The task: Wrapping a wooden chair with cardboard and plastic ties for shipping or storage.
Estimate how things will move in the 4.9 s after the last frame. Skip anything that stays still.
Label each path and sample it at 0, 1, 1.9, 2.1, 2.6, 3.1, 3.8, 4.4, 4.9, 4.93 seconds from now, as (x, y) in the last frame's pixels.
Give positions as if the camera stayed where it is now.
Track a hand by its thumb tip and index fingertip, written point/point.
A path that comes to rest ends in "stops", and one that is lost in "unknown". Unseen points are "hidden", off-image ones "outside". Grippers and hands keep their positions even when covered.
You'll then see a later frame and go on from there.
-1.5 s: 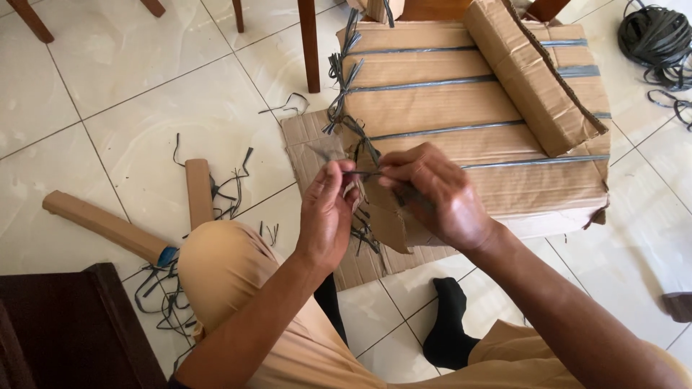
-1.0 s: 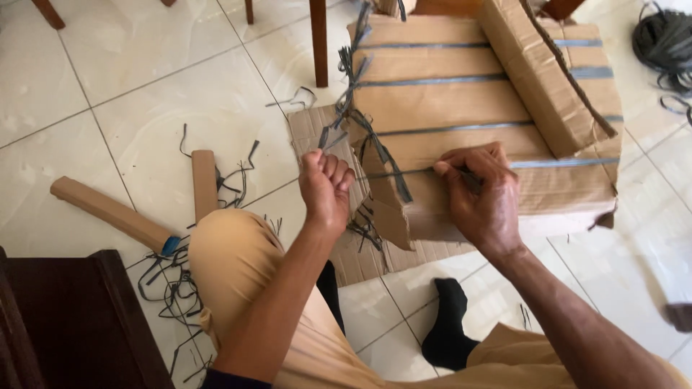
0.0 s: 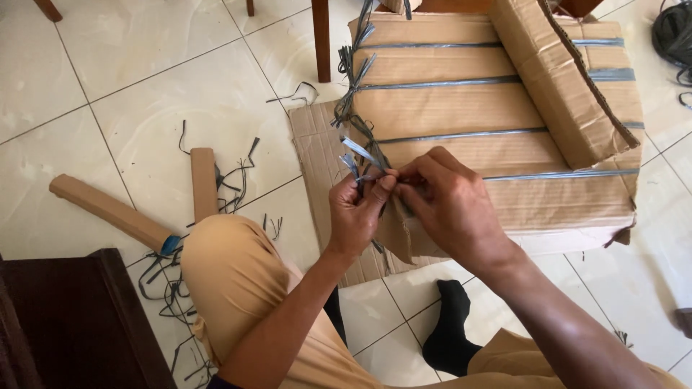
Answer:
gray plastic tie: (378, 171) (382, 183) (402, 183) (403, 177) (394, 179) (395, 172) (390, 173) (378, 166) stops
left hand: (394, 179)/(395, 177) (388, 192)/(384, 203) (389, 181)/(385, 177) (397, 182)/(390, 176) (390, 178)/(390, 173) (390, 176)/(387, 172) (396, 181)/(388, 182) (394, 191)/(390, 190) (394, 193)/(387, 195) (393, 193)/(387, 194)
right hand: (400, 190)/(402, 179) (397, 185)/(391, 180) (404, 165)/(413, 169) (403, 171)/(414, 177) (402, 185)/(415, 191) (399, 175)/(408, 182) (405, 175)/(404, 179) (380, 165)/(395, 170) (372, 170)/(395, 177) (374, 167)/(395, 173)

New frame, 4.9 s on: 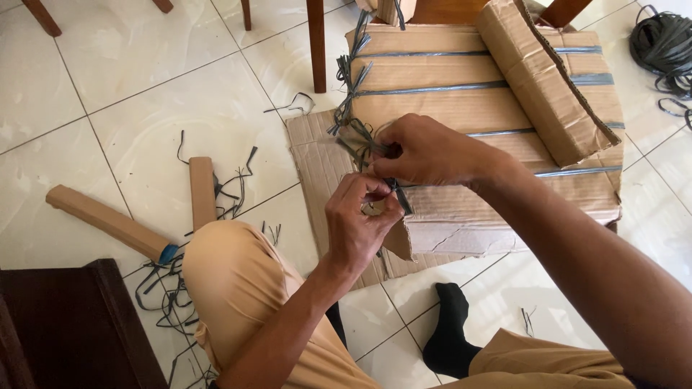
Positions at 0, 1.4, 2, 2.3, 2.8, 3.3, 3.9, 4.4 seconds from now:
folded cardboard sleeve: (545, 82) (545, 82) (562, 45) outside outside outside outside outside
gray plastic tie: (373, 168) (409, 168) (446, 104) stops
left hand: (390, 193)/(383, 195) (385, 189)/(381, 190) (442, 171)/(441, 153) (595, 38)/outside outside outside outside outside
right hand: (370, 169)/(391, 174) (410, 148)/(423, 140) (543, 117)/(574, 84) (570, 90)/(571, 50) outside (568, 9)/outside (532, 22)/(560, 15) (532, 23)/(555, 22)

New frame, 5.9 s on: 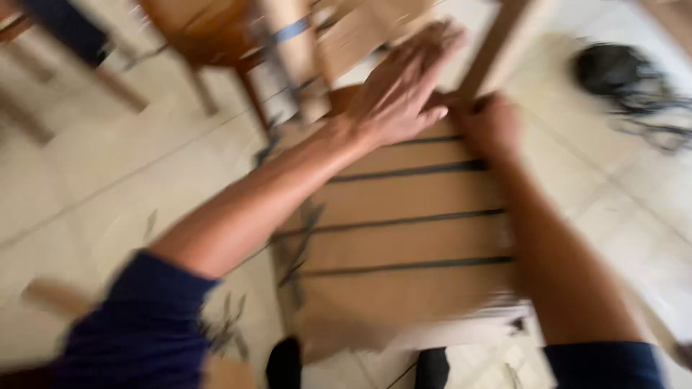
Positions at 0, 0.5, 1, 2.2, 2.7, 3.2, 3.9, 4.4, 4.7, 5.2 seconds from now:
folded cardboard sleeve: (503, 45) (358, 103) (358, 103) (358, 103) (453, 63) (565, 15) (550, 21) (559, 17) (579, 13) (579, 13)
gray plastic tie: (217, 252) (217, 252) (217, 252) (431, 228) (643, 148) (611, 82) (593, 50) outside outside outside
left hand: (441, 110)/(461, 32) (165, 274)/(168, 265) (210, 262)/(211, 265) (446, 229)/(447, 217) unknown

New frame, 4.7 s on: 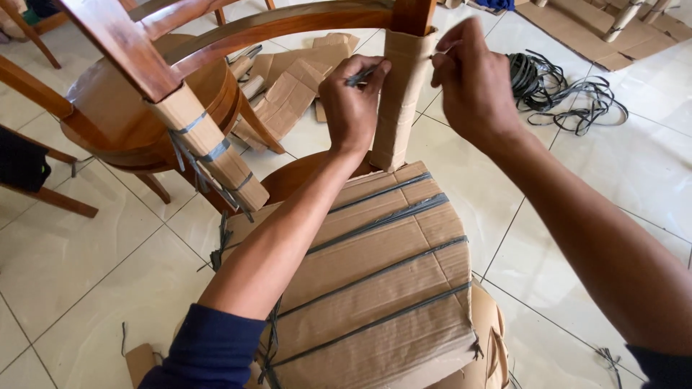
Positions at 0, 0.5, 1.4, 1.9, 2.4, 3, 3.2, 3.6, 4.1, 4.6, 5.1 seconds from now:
left hand: (388, 66)/(385, 66) (388, 78)/(385, 75) (408, 61)/(404, 68) (400, 57)/(406, 69) (377, 54)/(388, 68) (370, 38)/(381, 48) (368, 40)/(382, 49) (368, 45)/(380, 54) (416, 66)/(415, 71) (417, 69)/(416, 48) (409, 72)/(409, 67)
right hand: (441, 65)/(440, 52) (427, 76)/(418, 77) (424, 75)/(417, 68) (426, 70)/(437, 74) (461, 64)/(455, 75) (432, 89)/(425, 76) (427, 69)/(425, 69) (422, 68)/(416, 66) (414, 74)/(407, 72) (416, 68)/(415, 64) (419, 61)/(423, 60)

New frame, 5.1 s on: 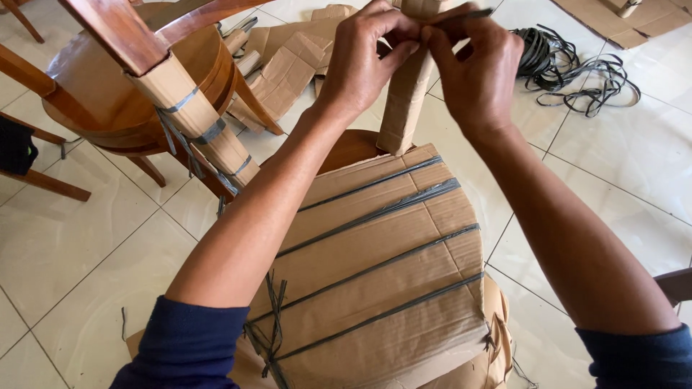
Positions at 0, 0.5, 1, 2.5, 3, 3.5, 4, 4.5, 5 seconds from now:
gray plastic tie: (424, 29) (423, 38) (415, 40) (427, 48) (436, 16) stops
gray plastic tie: hidden hidden hidden hidden hidden hidden hidden (190, 370) (157, 368)
left hand: (418, 44)/(419, 39) (420, 39)/(419, 39) (390, 39)/(379, 37) (392, 48)/(391, 19) (323, 205)/(330, 165) (325, 265)/(316, 213) (149, 346)/(152, 341) (208, 380)/(195, 371) (148, 378)/(151, 366)
right hand: (431, 32)/(435, 30) (422, 44)/(429, 35) (431, 47)/(431, 47) (449, 33)/(448, 43) (355, 239)/(347, 229) (354, 258)/(348, 247) (353, 287)/(335, 261) outside/(199, 387) (177, 387)/(183, 386)

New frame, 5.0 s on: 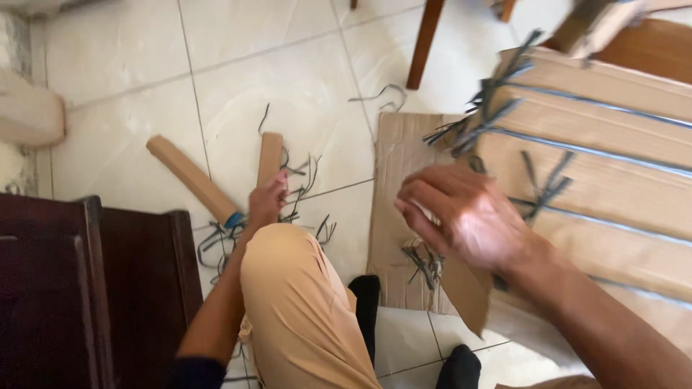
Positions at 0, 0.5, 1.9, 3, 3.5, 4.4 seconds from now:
gray plastic tie: (290, 178) (555, 164) outside outside outside outside
left hand: (283, 181)/(286, 174) (514, 192)/(533, 123) outside outside outside outside
right hand: (403, 199)/(406, 202) (537, 204)/(502, 165) outside outside outside outside

